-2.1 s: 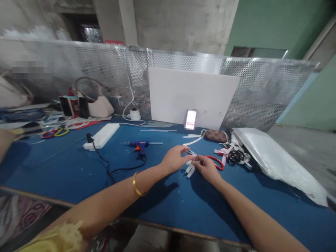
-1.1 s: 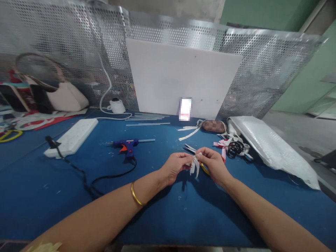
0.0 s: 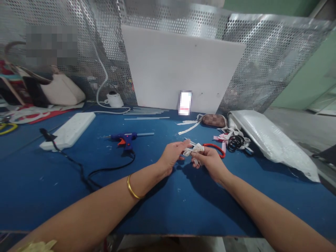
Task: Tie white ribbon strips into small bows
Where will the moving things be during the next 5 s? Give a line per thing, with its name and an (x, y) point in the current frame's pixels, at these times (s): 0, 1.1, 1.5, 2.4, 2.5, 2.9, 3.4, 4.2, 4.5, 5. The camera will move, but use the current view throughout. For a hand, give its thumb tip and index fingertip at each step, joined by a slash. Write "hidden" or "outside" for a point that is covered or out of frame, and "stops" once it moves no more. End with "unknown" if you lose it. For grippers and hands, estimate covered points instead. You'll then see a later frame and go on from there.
small white ribbon bow: (194, 150) (187, 152) (189, 150) (192, 154) (192, 156) (194, 151) (194, 150) (193, 148) (193, 148) (196, 152)
left hand: (191, 143)/(193, 148) (193, 150)/(190, 153) (192, 147)/(191, 150) (193, 152)/(191, 157) (194, 149)/(192, 155) (193, 147)/(191, 151) (194, 146)/(193, 147) (188, 137)/(191, 145) (192, 145)/(191, 145) (193, 149)/(192, 153)
right hand: (191, 153)/(192, 156) (194, 160)/(192, 165) (191, 156)/(196, 163) (197, 146)/(197, 152) (197, 147)/(197, 152) (203, 140)/(199, 147) (201, 143)/(199, 147) (201, 143)/(200, 146) (209, 136)/(200, 145) (195, 150)/(196, 151)

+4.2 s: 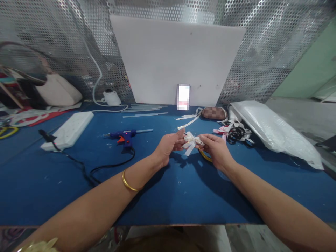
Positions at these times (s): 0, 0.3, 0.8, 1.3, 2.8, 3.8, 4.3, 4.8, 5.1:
small white ribbon bow: (192, 141) (192, 142) (195, 146) (195, 147) (195, 152) (192, 147) (193, 152) (191, 149) (192, 150)
left hand: (186, 131)/(190, 138) (191, 138)/(190, 139) (192, 142)/(191, 147) (192, 139)/(192, 146) (192, 141)/(189, 147) (190, 136)/(188, 144) (192, 143)/(189, 148) (190, 138)/(189, 145) (193, 142)/(190, 149)
right hand: (199, 137)/(199, 139) (208, 129)/(199, 138) (194, 144)/(196, 144) (193, 146)/(195, 149) (190, 147)/(195, 148) (196, 143)/(197, 143) (191, 149)/(195, 155) (194, 142)/(194, 145) (193, 144)/(194, 143)

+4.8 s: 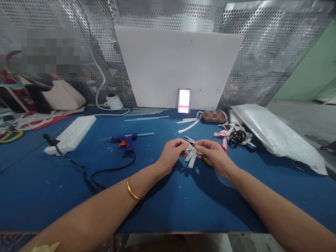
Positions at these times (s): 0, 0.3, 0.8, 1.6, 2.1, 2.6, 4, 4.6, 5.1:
left hand: (191, 142)/(190, 149) (194, 146)/(191, 153) (192, 144)/(189, 149) (194, 146)/(192, 153) (194, 147)/(190, 152) (194, 149)/(191, 154) (189, 138)/(191, 144) (196, 146)/(197, 152) (194, 147)/(192, 150)

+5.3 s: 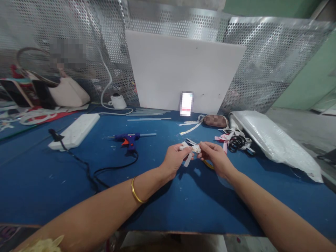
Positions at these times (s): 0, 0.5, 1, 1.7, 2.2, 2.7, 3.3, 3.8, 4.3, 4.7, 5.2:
small white ribbon bow: (191, 151) (193, 150) (194, 154) (191, 157) (196, 150) (195, 151) (196, 153) (196, 143) (190, 130) (191, 137) (191, 134)
left hand: (194, 148)/(193, 151) (194, 145)/(195, 150) (196, 146)/(196, 153) (195, 149)/(192, 151) (196, 149)/(197, 152) (198, 150)/(201, 158) (199, 159)/(200, 169) (195, 137)/(198, 142) (188, 124)/(189, 129) (193, 132)/(192, 136) (190, 130)/(190, 134)
right hand: (200, 144)/(198, 150) (198, 146)/(200, 152) (196, 150)/(197, 152) (196, 153)/(197, 156) (201, 143)/(198, 148) (198, 148)/(199, 152) (196, 150)/(198, 156) (201, 140)/(197, 138) (201, 123)/(198, 129) (194, 130)/(196, 135) (188, 136)/(187, 143)

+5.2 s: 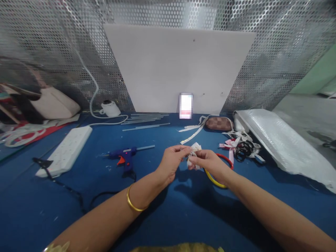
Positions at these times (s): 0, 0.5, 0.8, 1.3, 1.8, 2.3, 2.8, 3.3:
left hand: (192, 147)/(193, 150) (194, 151)/(192, 156) (194, 152)/(188, 155) (189, 142)/(191, 149) (194, 150)/(192, 152) (197, 151)/(193, 158) (199, 150)/(197, 156) (194, 145)/(196, 150)
right hand: (190, 157)/(190, 163) (192, 159)/(191, 165) (197, 165)/(195, 166) (193, 157)/(195, 163) (195, 150)/(195, 152) (197, 148)/(198, 152) (197, 149)/(197, 153) (205, 141)/(202, 146)

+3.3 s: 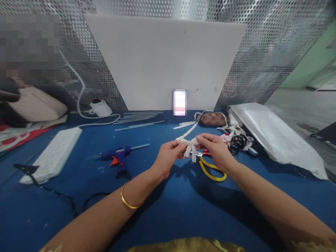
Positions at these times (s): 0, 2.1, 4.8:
white ribbon strip: (185, 125) (185, 125) (201, 161)
left hand: (189, 142)/(191, 146) (197, 160)/(194, 170) unknown
right hand: (199, 136)/(196, 142) (221, 162)/(215, 154) (204, 169)/(203, 164)

